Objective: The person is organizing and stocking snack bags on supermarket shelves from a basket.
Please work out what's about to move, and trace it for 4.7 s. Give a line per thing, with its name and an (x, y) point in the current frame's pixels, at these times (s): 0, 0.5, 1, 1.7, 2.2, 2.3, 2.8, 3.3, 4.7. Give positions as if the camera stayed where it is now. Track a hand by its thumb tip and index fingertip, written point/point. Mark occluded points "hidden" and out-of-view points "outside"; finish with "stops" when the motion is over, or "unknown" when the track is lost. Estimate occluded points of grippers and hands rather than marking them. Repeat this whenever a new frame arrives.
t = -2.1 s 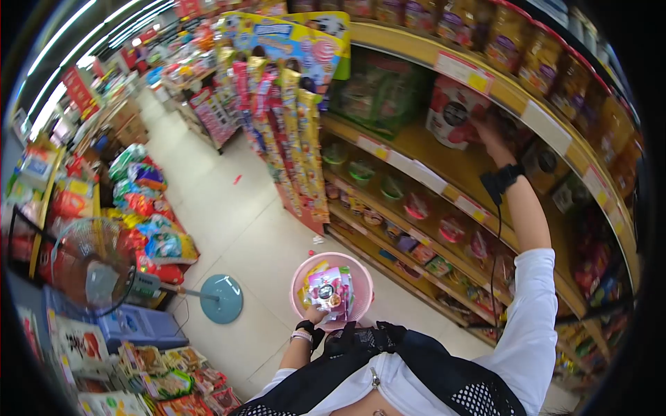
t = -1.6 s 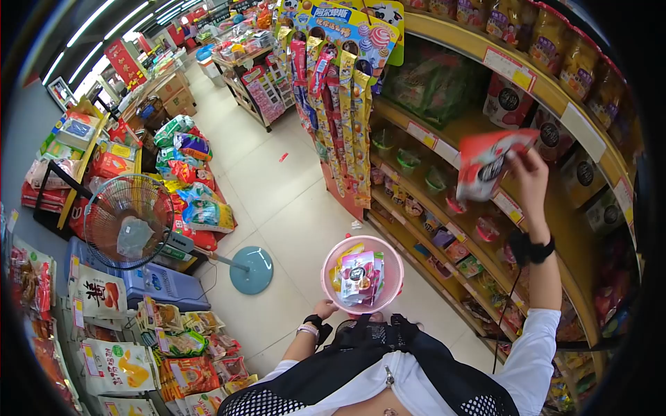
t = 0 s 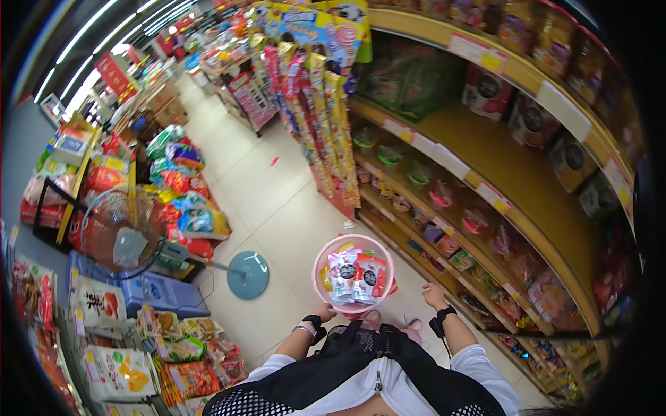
pink-purple jelly pouch: (344, 271) (344, 271) (346, 263) (332, 244) (498, 191) (523, 175) (542, 144) (541, 135) (539, 139)
left hand: (339, 311)/(333, 304) (345, 297)/(339, 287) (347, 281)/(342, 283) (336, 264)/(335, 258) (460, 209)/(463, 206) (487, 192)/(488, 188) (523, 145)/(514, 143) (525, 142)/(517, 137) (366, 285)/(354, 279)
right hand: (422, 289)/(422, 285) (434, 334)/(434, 335) (427, 348)/(426, 349) (413, 291)/(414, 288) (492, 227)/(487, 227) (519, 215)/(513, 213) (548, 164)/(541, 159) (548, 159)/(548, 153) (405, 299)/(403, 297)

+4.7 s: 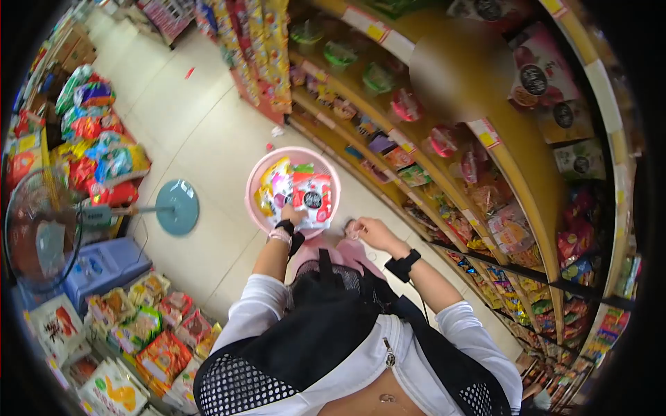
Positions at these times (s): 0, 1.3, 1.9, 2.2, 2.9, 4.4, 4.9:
red jelly pouch: (311, 198) (489, 32) (483, 19) stops
pink-purple jelly pouch: (282, 191) (282, 191) (282, 191) (282, 191) (294, 201) (535, 108) (537, 100)
left hand: (307, 209)/(292, 202) (464, 10)/(455, 8) (461, 21)/(456, 3) (437, 37)/(435, 28) (287, 222)/(277, 215) (523, 102)/(514, 100) (499, 99)/(498, 86)
right hand: (359, 228)/(356, 225) (500, 60)/(491, 58) (486, 43)/(491, 33) (473, 62)/(482, 48) (346, 229)/(343, 226) (535, 140)/(530, 134) (532, 150)/(539, 139)

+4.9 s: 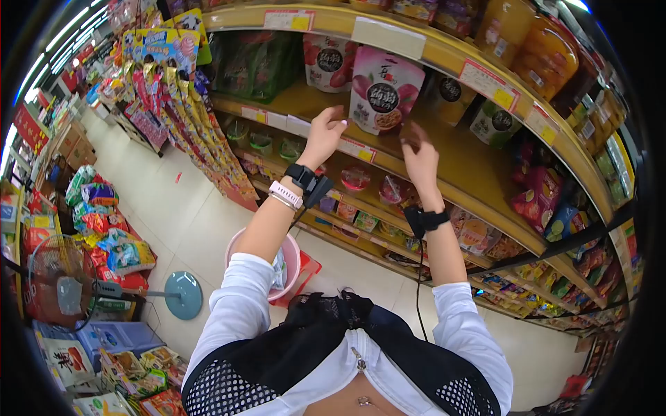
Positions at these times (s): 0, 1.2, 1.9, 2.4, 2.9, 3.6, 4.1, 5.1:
yellow jelly pouch: hidden (255, 250) (410, 215) (477, 131) (455, 111) (443, 107) stops
left hand: (343, 118)/(344, 108) (259, 256)/(259, 256) (377, 228)/(379, 223) (446, 121)/(441, 120) (438, 115)/(429, 103) (351, 193)/(354, 187) (252, 285)/(250, 283) (251, 269)/(245, 268)
right hand: (405, 139)/(410, 125) (342, 262)/(342, 258) (421, 239)/(418, 240) (479, 150)/(477, 146) (458, 133)/(463, 124) (439, 176)/(441, 167) (311, 244)/(310, 239) (317, 251)/(318, 247)

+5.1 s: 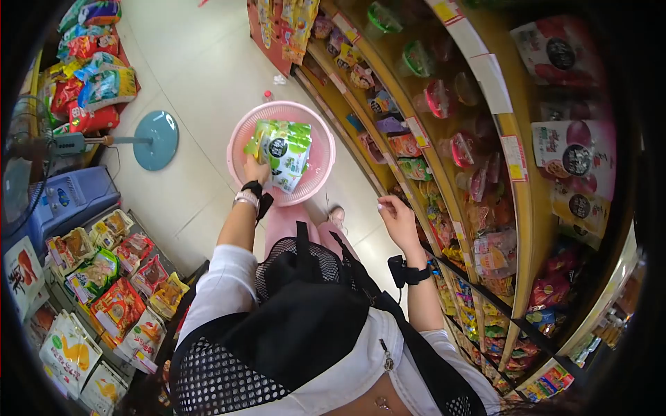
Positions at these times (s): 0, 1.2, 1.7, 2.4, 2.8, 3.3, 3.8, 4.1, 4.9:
yellow jelly pouch: (253, 148) (564, 305) (575, 281) (573, 230) (573, 223) stops
green jelly pouch: (282, 149) (282, 149) (282, 149) (282, 149) (282, 149) (282, 149) (282, 149) (278, 146) (417, 219)
left hand: (265, 160)/(256, 153) (550, 271)/(580, 253) (555, 250)/(577, 251) (553, 215)/(576, 199) (558, 214)/(572, 202) (312, 157)/(308, 156) (282, 167)/(280, 167) (284, 151)/(286, 152) (386, 223)/(388, 219)
right hand: (381, 204)/(381, 198) (543, 295)/(556, 284) (560, 275)/(571, 267) (561, 233)/(568, 226) (560, 243)/(568, 244) (435, 241)/(439, 233) (388, 253)/(389, 248) (391, 265)/(390, 262) (420, 258)/(424, 242)

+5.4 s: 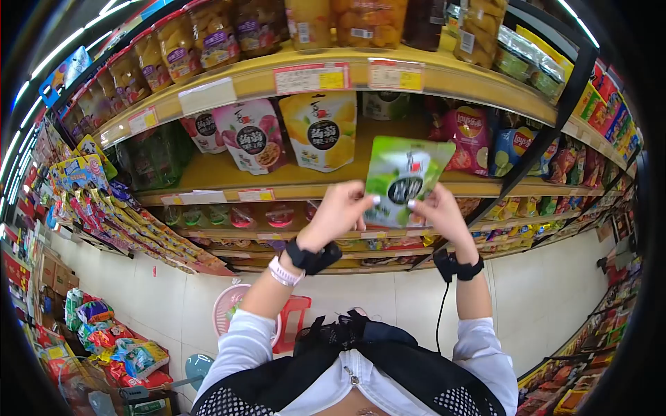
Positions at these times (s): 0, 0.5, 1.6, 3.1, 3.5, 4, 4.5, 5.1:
green jelly pouch: (404, 185) (403, 119) (389, 108) (389, 108) (389, 108) hidden hidden hidden
green jelly pouch: (234, 318) (234, 318) (234, 318) (264, 320) (379, 245) (411, 127) (406, 119) (406, 119)
left hand: (375, 199)/(371, 200) (393, 131)/(379, 119) (274, 302)/(279, 300) (258, 327)/(256, 321) (356, 264)/(360, 254) (389, 125)/(385, 123) (396, 151)/(372, 127) (264, 328)/(266, 328)
right hand: (412, 200)/(415, 183) (403, 124)/(423, 110) (360, 279)/(357, 272) (321, 299)/(318, 291) (387, 245)/(385, 238) (437, 127)/(429, 131) (425, 141)/(427, 131) (336, 298)/(336, 295)

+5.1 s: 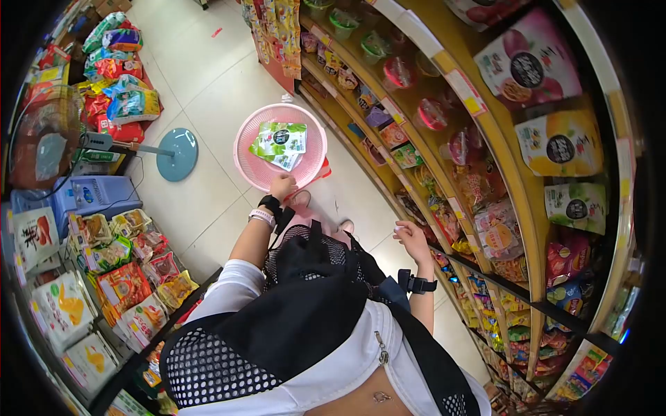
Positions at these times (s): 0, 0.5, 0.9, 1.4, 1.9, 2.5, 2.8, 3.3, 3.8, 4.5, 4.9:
green jelly pouch: (280, 137) (280, 137) (282, 136) (281, 131) (360, 169) (544, 258) (577, 234) (574, 219) stops
left hand: (295, 175)/(295, 176) (281, 152)/(280, 157) (271, 151)/(273, 155) (271, 141)/(271, 141) (336, 174)/(342, 170) (557, 232)/(555, 229) (561, 228)/(565, 210) (549, 206)/(553, 195) (551, 202)/(553, 192) (400, 182)/(404, 176) (276, 173)/(277, 175)
right hand: (397, 228)/(397, 223) (385, 231)/(388, 229) (380, 229)/(382, 227) (375, 227)/(377, 224) (401, 225)/(410, 214) (521, 254)/(517, 253) (566, 242)/(563, 238) (564, 235)/(563, 233) (560, 235)/(564, 233) (532, 256)/(536, 253) (402, 243)/(406, 236)

